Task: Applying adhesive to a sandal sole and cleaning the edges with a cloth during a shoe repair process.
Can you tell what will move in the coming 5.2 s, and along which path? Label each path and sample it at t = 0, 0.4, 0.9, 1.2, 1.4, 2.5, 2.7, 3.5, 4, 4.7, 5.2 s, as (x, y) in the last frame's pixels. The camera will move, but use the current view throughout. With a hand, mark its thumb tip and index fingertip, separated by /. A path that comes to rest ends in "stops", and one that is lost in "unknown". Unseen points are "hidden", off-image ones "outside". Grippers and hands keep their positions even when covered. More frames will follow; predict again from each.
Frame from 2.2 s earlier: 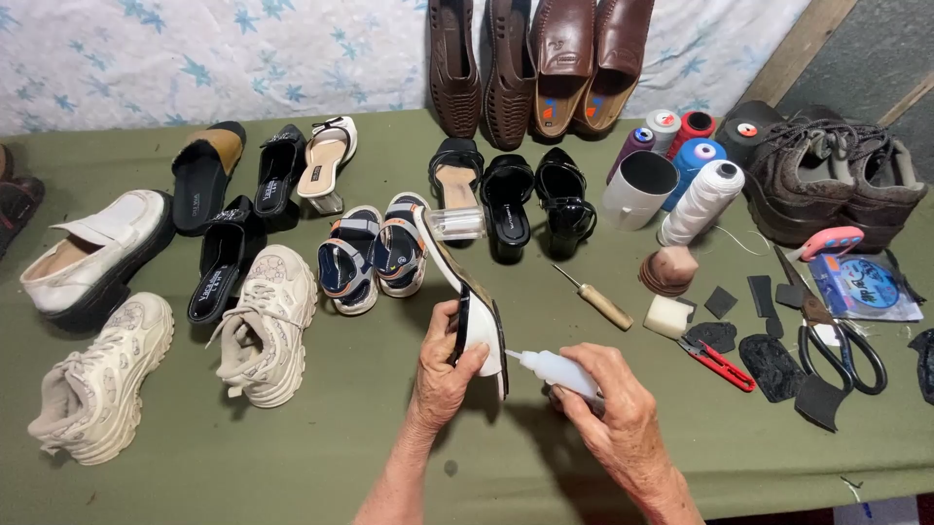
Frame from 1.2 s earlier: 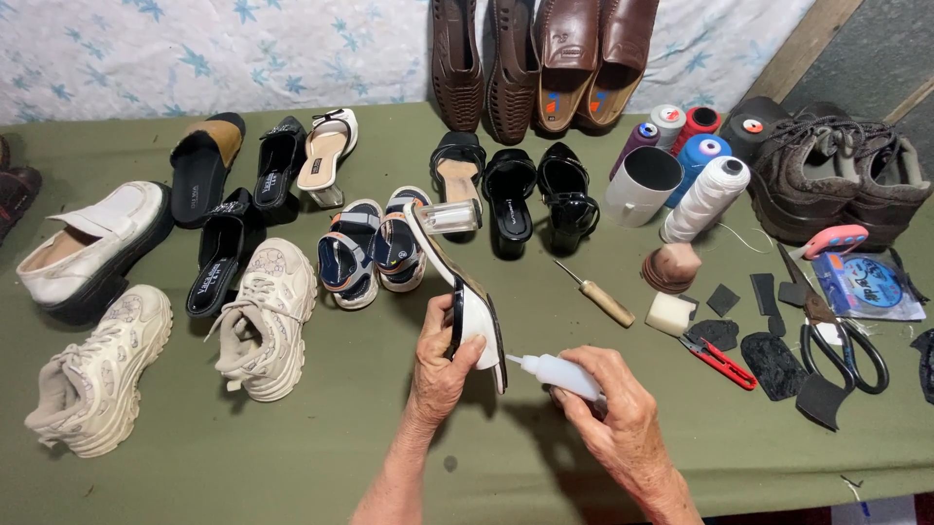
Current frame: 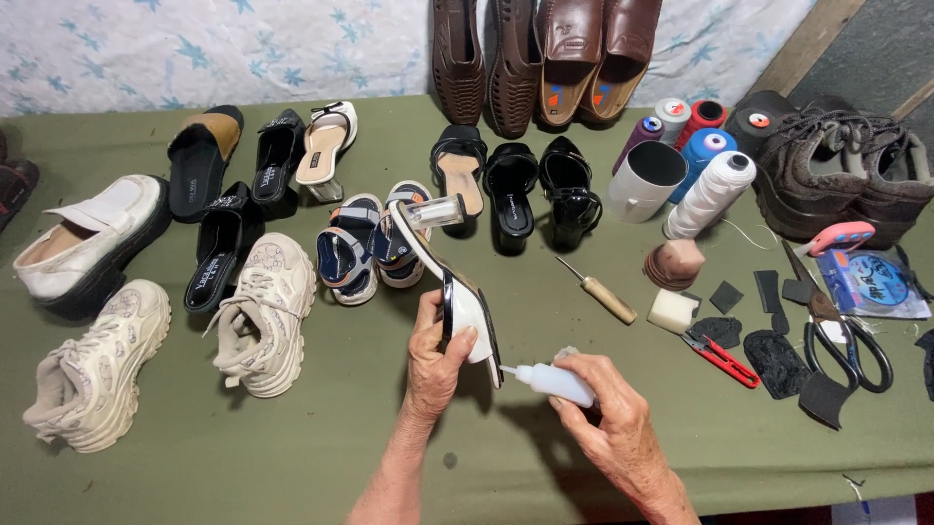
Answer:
white sandal with clear heel and black bow: (454, 292) (449, 290) (444, 288) (445, 288) (449, 290) (484, 301) (487, 302) (500, 305) (505, 307) stops
small plastic glue bottle: (553, 381) (551, 383) (550, 387) (551, 388) (551, 385) (568, 372) (567, 371) (576, 363) (578, 359) (581, 355) (582, 352)
left hand: (470, 330)/(473, 335) (465, 329)/(464, 347) (460, 327)/(462, 346) (462, 326)/(464, 347) (465, 329)/(465, 346) (495, 350)/(494, 357) (498, 353)/(498, 355) (505, 361)/(503, 361) (509, 362)/(507, 363) stops
right hand: (558, 397)/(558, 368) (559, 400)/(555, 372) (559, 402)/(556, 375) (560, 402)/(556, 376) (558, 400)/(555, 374) (570, 387)/(571, 357) (570, 385)/(571, 356) (579, 380)/(586, 350) (580, 376)/(587, 346) (581, 373)/(590, 341) (585, 370)/(592, 340)

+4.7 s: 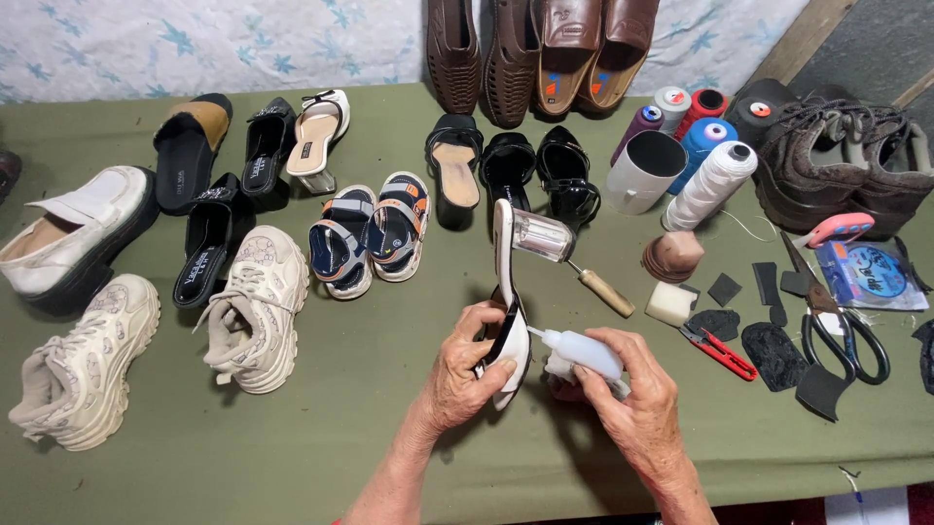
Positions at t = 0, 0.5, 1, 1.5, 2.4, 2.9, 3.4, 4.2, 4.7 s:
small plastic glue bottle: (581, 350) (582, 347) (583, 343) (583, 340) (587, 331) (582, 332) (583, 336) (610, 314) (623, 282)
right hand: (581, 368)/(590, 336) (585, 365)/(592, 334) (583, 362)/(593, 330) (582, 359)/(591, 327) (591, 349)/(597, 317) (586, 348)/(589, 317) (584, 355)/(590, 325) (605, 338)/(621, 312) (618, 295)/(639, 274)

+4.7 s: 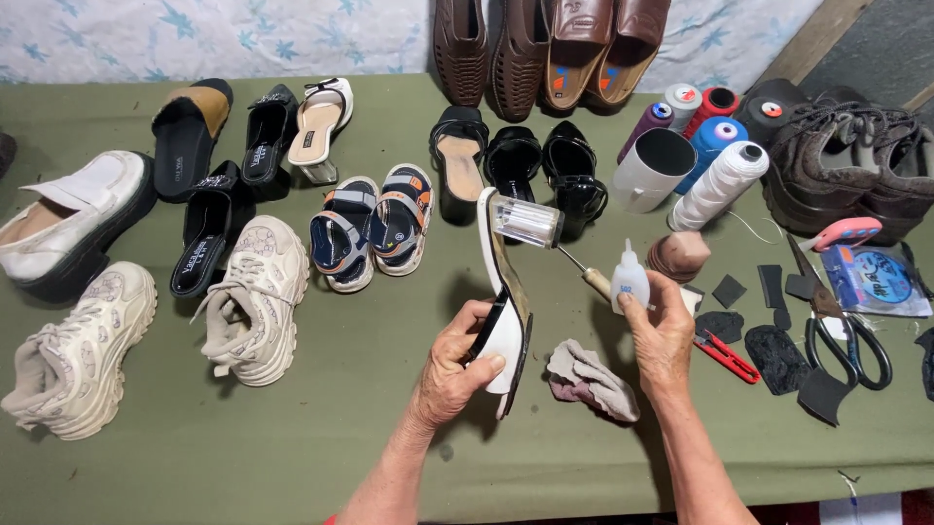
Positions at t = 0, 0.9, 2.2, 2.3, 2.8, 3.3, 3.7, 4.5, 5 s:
white sandal with clear heel and black bow: (504, 299) (494, 295) (458, 297) (455, 295) (464, 311) (463, 311) (437, 334) (481, 362) (476, 360)
small plastic glue bottle: (629, 281) (621, 236) stops
grey and mauve cloth: (590, 381) (590, 381) (575, 371) (586, 375) (601, 372) (595, 407) (672, 412) (722, 465) (722, 465)
cream sponge block: (687, 300) (687, 300) (687, 300) (687, 300) (687, 300) (687, 300) (687, 300) (660, 310) (561, 396)
left hand: (504, 361)/(498, 368) (499, 350)/(495, 359) (489, 330)/(472, 347) (488, 330)/(457, 354) (506, 351)/(483, 356) (513, 378)/(498, 370) (490, 361)/(469, 381) (525, 393)/(496, 414) (519, 409)/(509, 411)
right hand: (624, 295)/(645, 274) (613, 245)/(636, 230) (588, 400)/(570, 363) (602, 386)/(588, 364) (582, 365)/(573, 335) (538, 365)/(534, 344) (617, 393)/(610, 367) (665, 319)/(669, 302) (562, 402)/(551, 380)

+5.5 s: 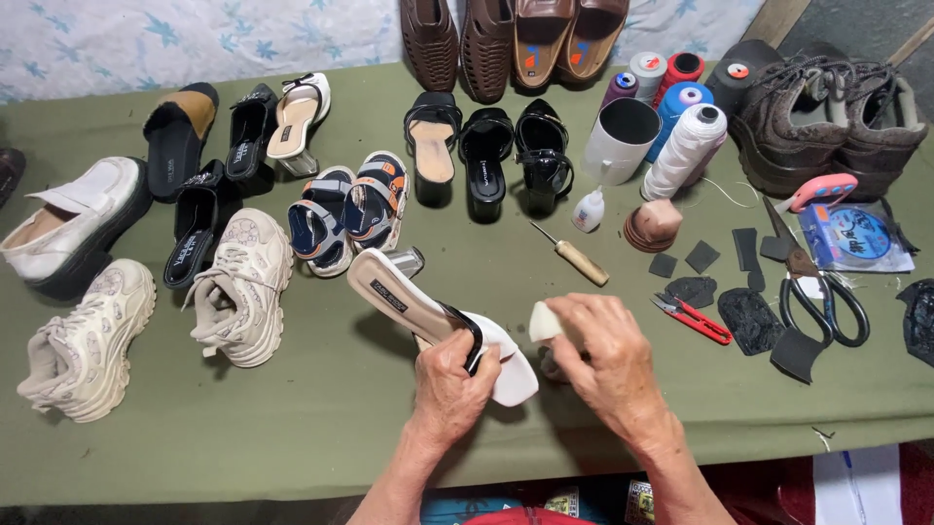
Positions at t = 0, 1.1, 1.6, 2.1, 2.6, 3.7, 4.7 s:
white sandal with clear heel and black bow: (441, 327) (436, 332) (439, 326) (446, 324) (436, 318) (423, 311) (421, 300)
cream sponge block: (546, 321) (529, 309) (516, 290) (516, 293) (525, 292) (532, 292) (510, 309)
left hand: (490, 347)/(467, 368) (504, 328)/(500, 328) (504, 310)/(501, 307) (500, 312)/(496, 309) (492, 307)/(491, 303) (487, 291)/(487, 284) (475, 274)/(480, 271)
right hand: (556, 333)/(550, 306) (533, 321)/(527, 299) (527, 304)/(519, 278) (525, 310)/(524, 284) (536, 305)/(535, 284) (538, 305)/(539, 281) (512, 320)/(521, 304)

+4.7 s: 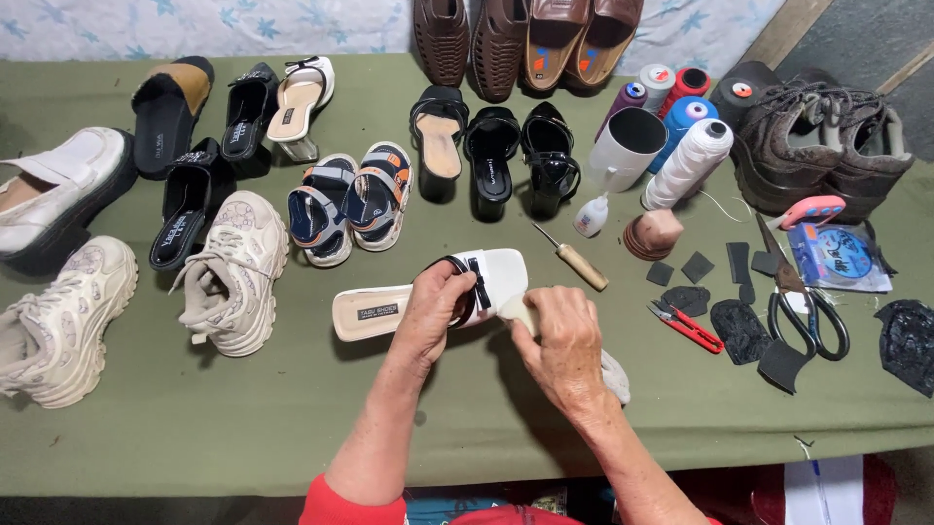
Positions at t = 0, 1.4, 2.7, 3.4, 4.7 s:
white sandal with clear heel and black bow: (429, 298) (469, 260) (478, 260) (461, 270) (472, 330)
cream sponge block: (517, 311) (512, 297) (512, 315) (614, 281) (566, 299)
left hand: (486, 273)/(490, 271) (459, 273)/(453, 247) (459, 261)/(451, 243) (481, 268)/(479, 261) (483, 371)/(477, 373)
right hand: (517, 321)/(528, 306) (519, 308)/(534, 287) (518, 318)/(523, 311) (618, 295)/(632, 277) (563, 314)/(575, 289)

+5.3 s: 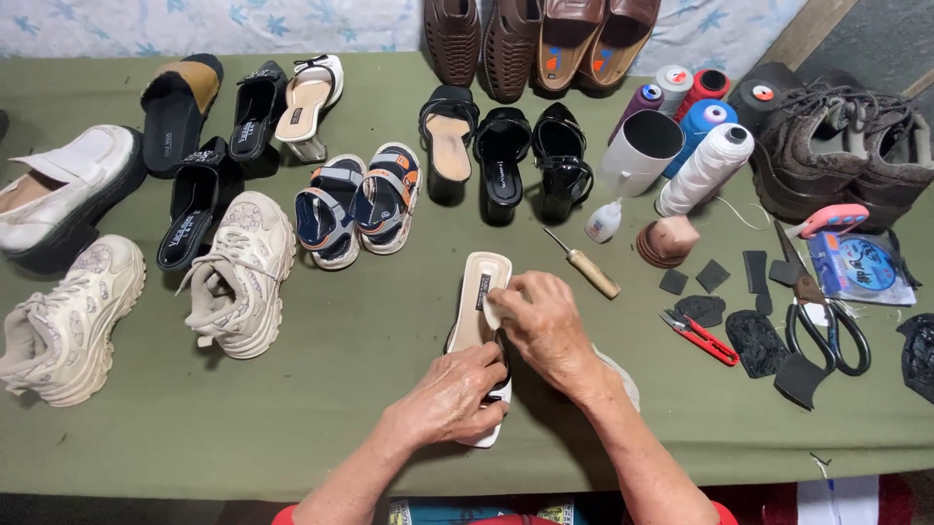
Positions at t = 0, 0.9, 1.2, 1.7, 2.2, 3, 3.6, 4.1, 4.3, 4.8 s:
grey and mauve cloth: (617, 376) (617, 376) (617, 376) (565, 376) (504, 295) (455, 245) (437, 351) (467, 373) (470, 387) (428, 317)
cream sponge block: (493, 311) (544, 243) (618, 267) (629, 274) stops
left hand: (500, 401)/(484, 393) (501, 398)/(487, 393) (500, 397)/(485, 392) (509, 391)/(488, 389) (507, 390)/(488, 389) (508, 389)/(488, 388) (513, 386)/(495, 317) (469, 367)/(473, 324) (479, 377)/(480, 356) (471, 396)/(464, 363)
right hand: (519, 317)/(494, 298) (545, 250)/(551, 227) (616, 277)/(630, 252) (592, 401)/(577, 359) (552, 300)/(548, 279) (519, 240)/(507, 220) (514, 319)/(514, 308) (542, 372)/(549, 308) (507, 395)/(508, 327) (518, 320)/(494, 285)

